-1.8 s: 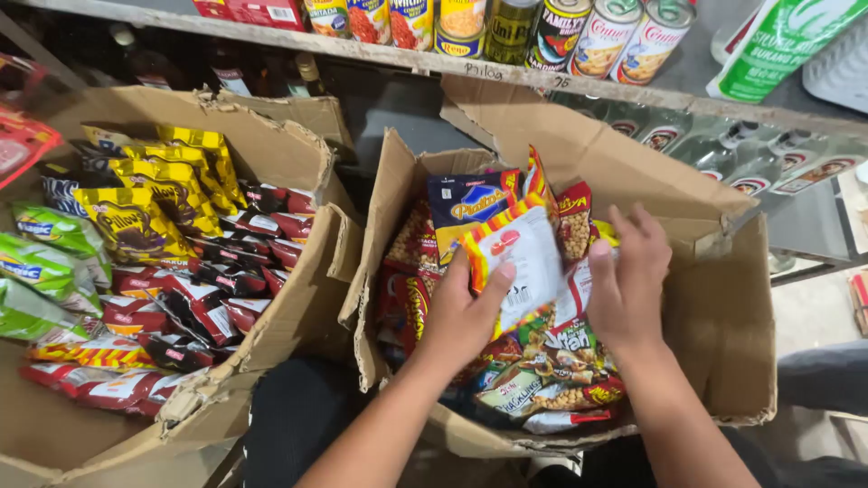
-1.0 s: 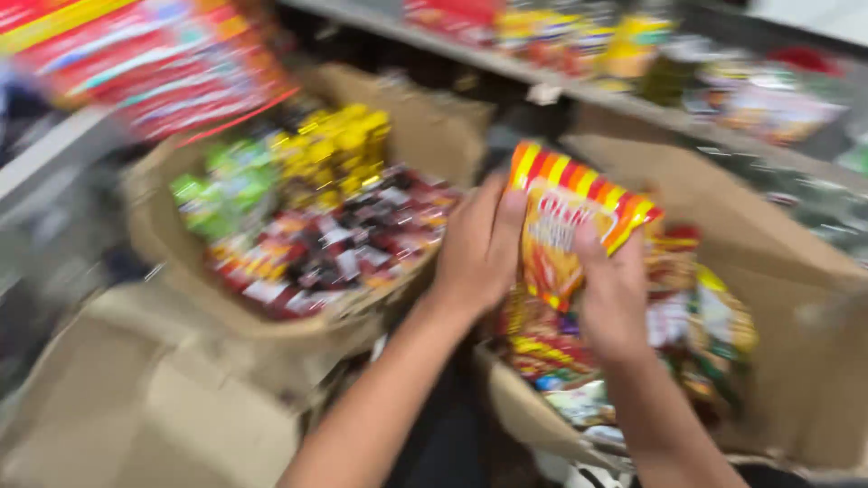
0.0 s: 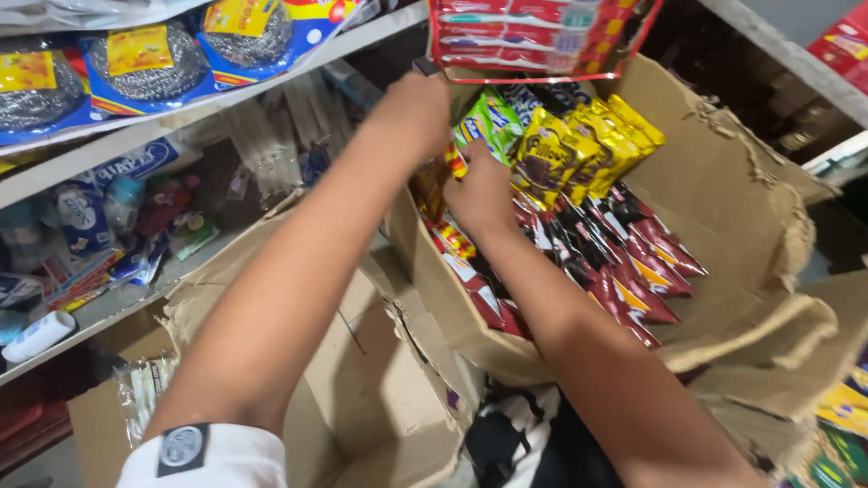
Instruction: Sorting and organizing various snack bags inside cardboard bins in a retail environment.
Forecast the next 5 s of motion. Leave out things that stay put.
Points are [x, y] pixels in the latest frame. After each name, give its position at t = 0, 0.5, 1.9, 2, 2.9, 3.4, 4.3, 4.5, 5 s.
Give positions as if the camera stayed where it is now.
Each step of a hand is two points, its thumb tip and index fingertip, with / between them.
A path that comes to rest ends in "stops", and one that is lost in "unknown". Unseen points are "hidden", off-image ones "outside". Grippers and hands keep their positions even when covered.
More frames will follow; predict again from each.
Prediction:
green Magic snack bags: [488, 129] [487, 128] [476, 118] [477, 119] [494, 122] [496, 125] [465, 119] [470, 113] [486, 120]
left hand: [443, 133]/[443, 98] [435, 142]/[440, 133] [440, 159]/[448, 126] [434, 167]/[449, 128] [513, 173]/[505, 149] [478, 178]/[466, 149] [433, 172]/[431, 154] [440, 159]/[449, 131] [454, 157]/[483, 100]
right hand: [452, 174]/[463, 152] [426, 186]/[442, 159] [442, 198]/[475, 138] [428, 202]/[478, 139] [484, 197]/[512, 138] [484, 206]/[491, 163] [463, 189]/[463, 186] [466, 191]/[473, 169] [472, 174]/[494, 135]

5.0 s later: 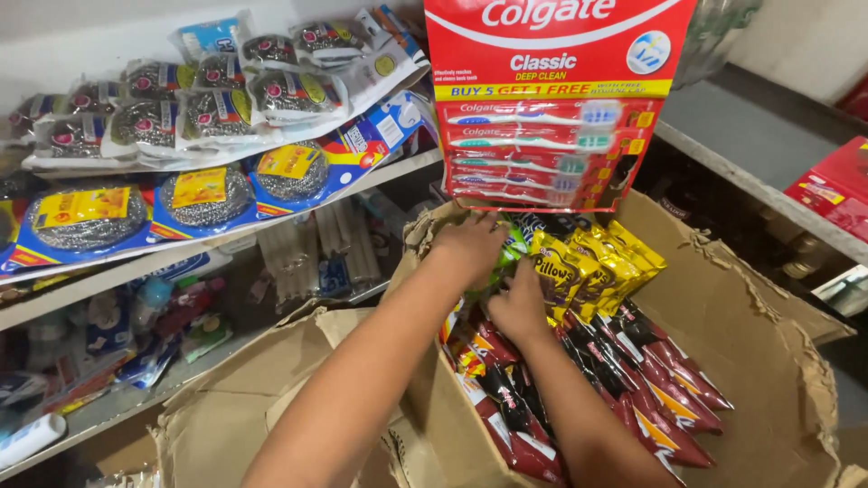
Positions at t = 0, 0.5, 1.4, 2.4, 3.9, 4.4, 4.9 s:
green Magic snack bags: [507, 252] [505, 261] [498, 245] [498, 245] [498, 264] [502, 269] [495, 254]
left hand: [476, 277]/[503, 228] [498, 256]/[506, 234] [533, 213]/[541, 202] [536, 197]/[544, 178] [503, 225]/[502, 224] [468, 282]/[480, 261] [463, 271]/[465, 269]
right hand: [491, 292]/[513, 256] [526, 274]/[522, 257] [567, 210]/[577, 186] [561, 215]/[556, 195] [531, 237]/[527, 221] [531, 256]/[528, 223] [488, 294]/[482, 246]

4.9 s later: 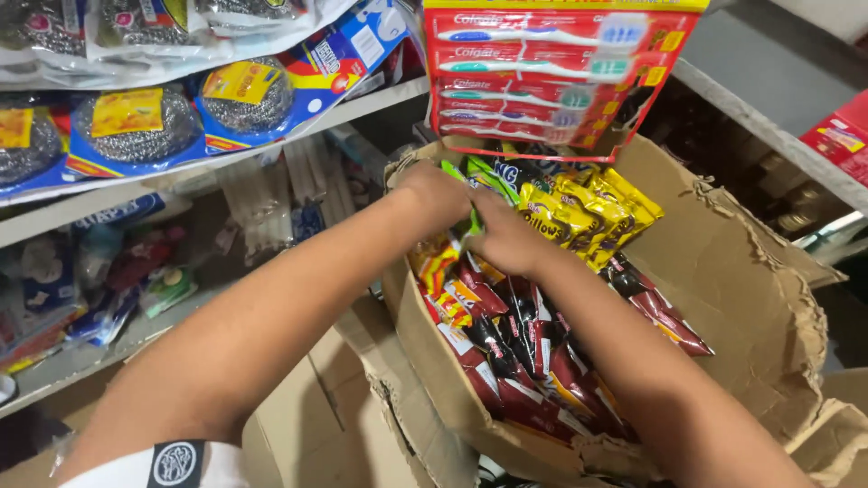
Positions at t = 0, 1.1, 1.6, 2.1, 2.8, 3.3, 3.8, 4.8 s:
left hand: [442, 214]/[443, 213] [449, 194]/[459, 183] [461, 203]/[470, 198] [445, 227]/[453, 211] [453, 206]/[455, 206] [663, 349]/[664, 322] outside outside
right hand: [468, 240]/[463, 188] [473, 245]/[479, 207] [458, 249]/[477, 204] [462, 244]/[490, 185] [460, 244]/[474, 199] [652, 336]/[643, 272] outside outside

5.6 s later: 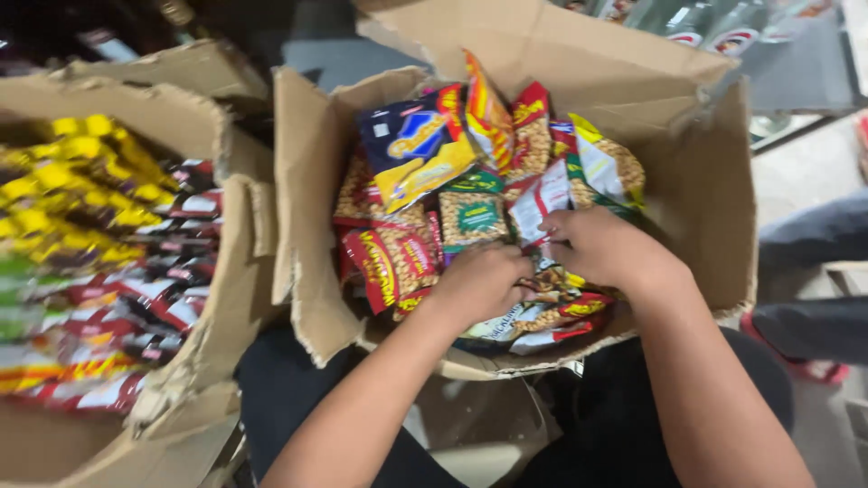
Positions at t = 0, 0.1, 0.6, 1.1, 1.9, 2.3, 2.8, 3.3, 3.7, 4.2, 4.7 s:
blue and yellow Piattos bag: [418, 146] [418, 146] [404, 149] [422, 171] [503, 161] [438, 235] [426, 264] [411, 259] [407, 300] stops
purple Pillows snack bag: hidden hidden hidden [362, 150] [362, 150] [362, 150] [377, 155] [401, 152] [407, 133] [432, 197] [449, 219]
left hand: [528, 296]/[523, 284] [528, 291]/[520, 281] [403, 193]/[384, 138] [406, 192]/[364, 170] [417, 237]/[359, 190] [394, 218]/[359, 193] [389, 191]/[388, 179] [406, 197]/[399, 191] [374, 186]/[349, 175] [411, 184]/[418, 171] [418, 200]/[403, 187]
right hand: [553, 255]/[544, 236] [530, 259]/[523, 241] [499, 222]/[512, 170] [480, 231]/[494, 199] [516, 166]/[507, 160] [459, 245]/[492, 172] [453, 238]/[467, 211] [435, 275]/[443, 217] [471, 186]/[458, 188] [463, 208]/[458, 189] [469, 188]/[450, 179]

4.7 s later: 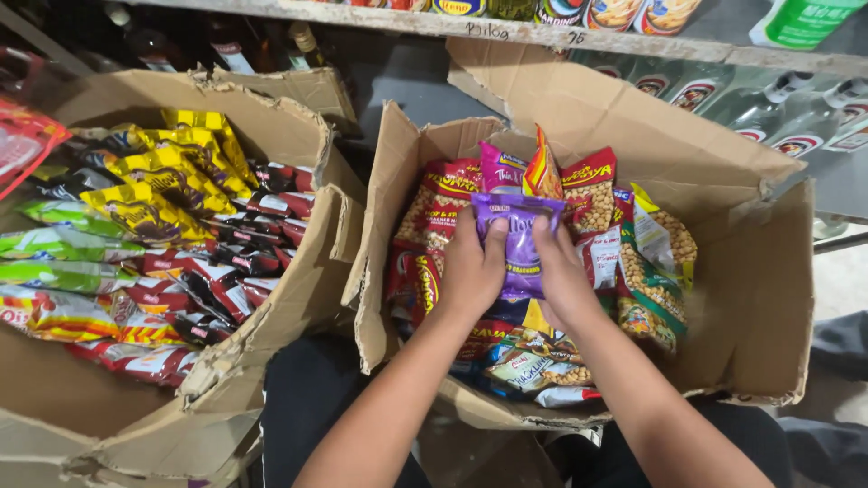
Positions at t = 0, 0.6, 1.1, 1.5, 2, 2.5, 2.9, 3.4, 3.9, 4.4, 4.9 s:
blue and yellow Piattos bag: [522, 313] [522, 313] [502, 237] [510, 248] [510, 266] [522, 259] stops
purple Pillows snack bag: [517, 244] [461, 205] [445, 196] [457, 190] [465, 186] stops
left hand: [499, 220]/[484, 207] [464, 217]/[429, 181] [462, 263]/[407, 209] [442, 256]/[423, 210] [422, 230]/[425, 222] [467, 266]/[483, 254] [577, 306]/[593, 273] [563, 307]/[571, 278] [589, 337]/[586, 329] [578, 351]/[577, 327] [576, 353]/[579, 332]
right hand: [548, 219]/[527, 208] [506, 267]/[506, 249] [483, 298]/[470, 245] [537, 264]/[513, 233] [467, 305]/[469, 242] [484, 295]/[473, 262] [599, 285]/[601, 263] [671, 317]/[663, 270] [649, 350]/[648, 301] [622, 351]/[637, 313] [635, 327]/[647, 319]

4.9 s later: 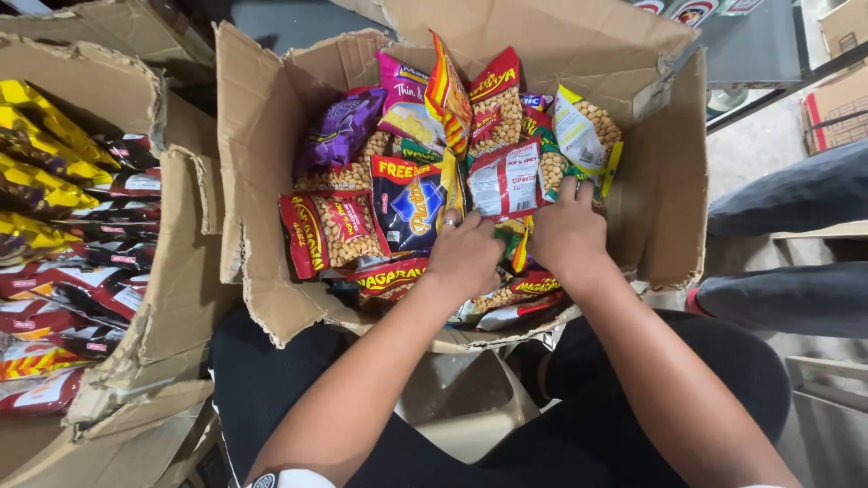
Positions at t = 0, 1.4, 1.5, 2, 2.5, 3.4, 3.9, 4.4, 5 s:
yellow Pillows snack bag: hidden [446, 193] [431, 199] [421, 205] [421, 205] [427, 214] [430, 218] [348, 145] [419, 169]
purple Pillows snack bag: hidden hidden hidden hidden [542, 265] [415, 192] [476, 138] [428, 182] [444, 253]
left hand: [488, 278]/[488, 257] [443, 193]/[409, 170] [430, 190]/[377, 159] [497, 244]/[500, 219] [505, 236]/[503, 225] [417, 170]/[407, 162] [414, 200]/[367, 174] [320, 149]/[293, 134] [367, 155]/[336, 134]
right hand: [539, 238]/[549, 227] [472, 173]/[452, 167] [472, 176]/[460, 194] [529, 253]/[528, 253] [530, 244]/[546, 226] [456, 151]/[430, 155] [519, 101]/[490, 102] [431, 185]/[439, 154] [467, 145]/[420, 141]

